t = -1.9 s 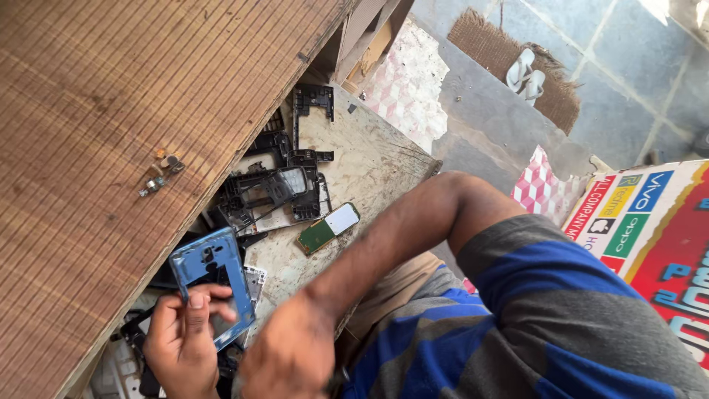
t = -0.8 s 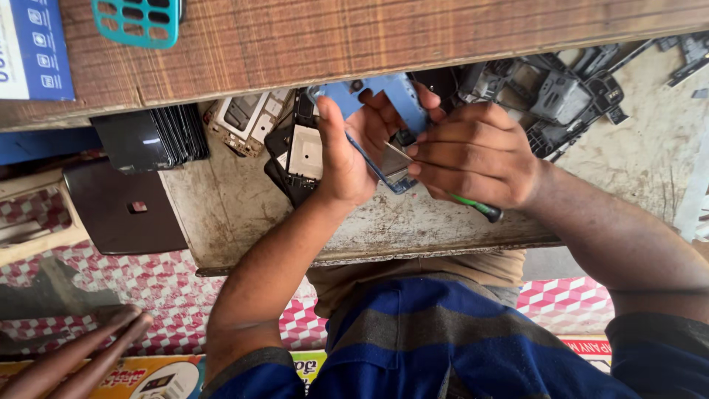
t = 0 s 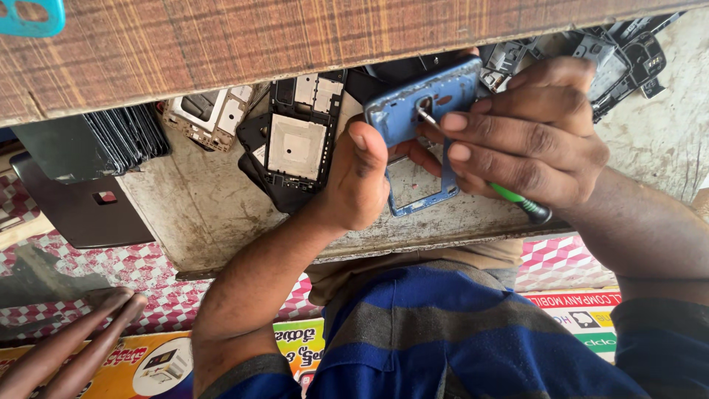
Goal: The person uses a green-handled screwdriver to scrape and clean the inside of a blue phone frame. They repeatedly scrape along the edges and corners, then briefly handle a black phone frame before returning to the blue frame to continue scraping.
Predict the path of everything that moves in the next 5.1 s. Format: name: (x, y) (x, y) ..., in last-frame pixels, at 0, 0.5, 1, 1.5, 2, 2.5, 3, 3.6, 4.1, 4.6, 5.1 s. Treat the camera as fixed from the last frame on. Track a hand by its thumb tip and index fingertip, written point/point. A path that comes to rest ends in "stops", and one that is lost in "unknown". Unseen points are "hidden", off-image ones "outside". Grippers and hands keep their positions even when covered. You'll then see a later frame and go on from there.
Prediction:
blue phone frame: (422, 131) (439, 144) (447, 137) (451, 138) (449, 138) (450, 135) (448, 132) (445, 126) (448, 131) stops
green-handled screwdriver: (485, 177) (488, 180) (484, 191) (487, 192) (478, 192) (477, 190) (476, 188) (477, 185) (484, 185) (482, 190) (480, 189)
left hand: (365, 131)/(442, 112) (370, 165)/(454, 55) (429, 171)/(446, 64) (446, 177)/(452, 71) (443, 173)/(466, 99) (445, 164)/(463, 94) (443, 160)/(456, 86) (441, 154)/(454, 80) (448, 163)/(466, 89) (444, 172)/(467, 100) (443, 170)/(462, 98)
right hand: (447, 155)/(455, 150) (447, 159)/(456, 155) (442, 184)/(456, 175) (449, 188)/(460, 182) (440, 183)/(454, 180) (443, 181)/(455, 176) (439, 177)/(459, 168) (436, 175)/(465, 167) (449, 174)/(463, 174) (446, 184)/(464, 177) (441, 183)/(463, 173)

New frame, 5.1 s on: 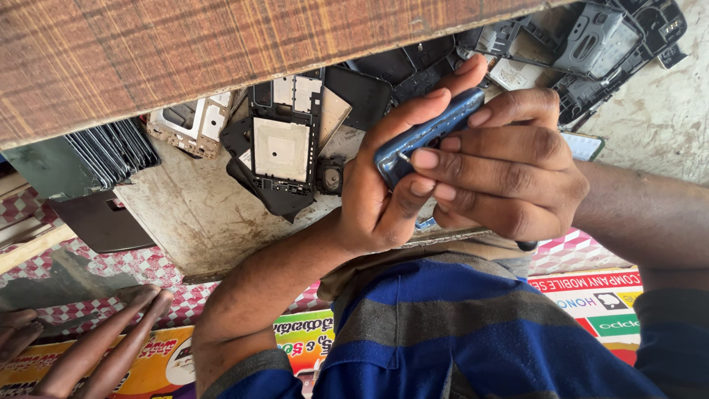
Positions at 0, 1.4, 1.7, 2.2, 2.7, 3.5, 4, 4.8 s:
blue phone frame: (427, 146) (394, 175) (379, 175) (367, 196) (410, 192) (414, 205) (408, 217) (405, 215)
green-handled screwdriver: (466, 202) (477, 201) (472, 211) (543, 195) (645, 111) outside (582, 168) (616, 161)
left hand: (425, 185)/(444, 107) (287, 163)/(406, 114) (276, 135)/(391, 119) (308, 159)/(371, 131) (421, 181)/(450, 101) (431, 182)/(453, 111) (421, 184)/(444, 139) (416, 182)/(440, 142)
right hand: (427, 195)/(448, 186) (448, 258)/(448, 178) (481, 294)/(433, 182) (559, 264)/(502, 158) outside/(589, 84) outside/(673, 58) (563, 154)/(572, 106) (604, 124)/(596, 93)

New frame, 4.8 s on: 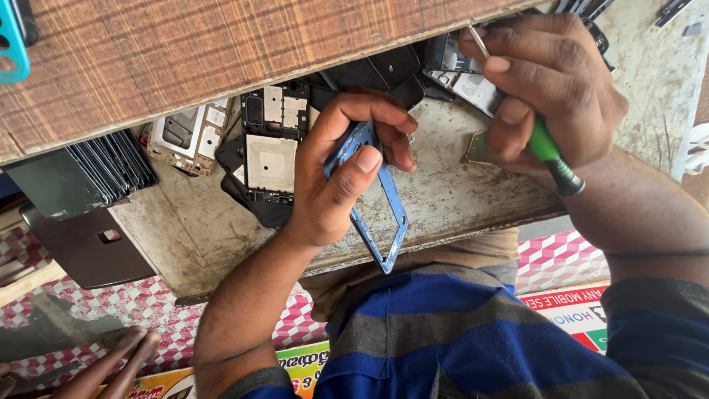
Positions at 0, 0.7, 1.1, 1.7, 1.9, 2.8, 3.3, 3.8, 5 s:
blue phone frame: (368, 193) (374, 183) (383, 168) (364, 181) (371, 160) (380, 127) stops
green-handled screwdriver: (527, 120) (477, 122) (455, 187) (412, 196) (416, 187) (442, 178) (448, 179) (449, 180) (447, 172)
left hand: (370, 157)/(392, 129) (327, 153)/(375, 89) (311, 134)/(361, 91) (268, 162)/(369, 96) (297, 149)/(383, 82) (325, 141)/(394, 74) (327, 140)/(396, 70) (324, 145)/(398, 73) (321, 133)/(397, 67)
right hand: (511, 91)/(500, 68) (463, 92)/(442, 71) (399, 162)/(398, 146) (371, 169)/(369, 173) (374, 165)/(377, 163) (393, 159)/(395, 159) (393, 155)/(394, 153) (395, 160)/(397, 163) (388, 158)/(392, 154)

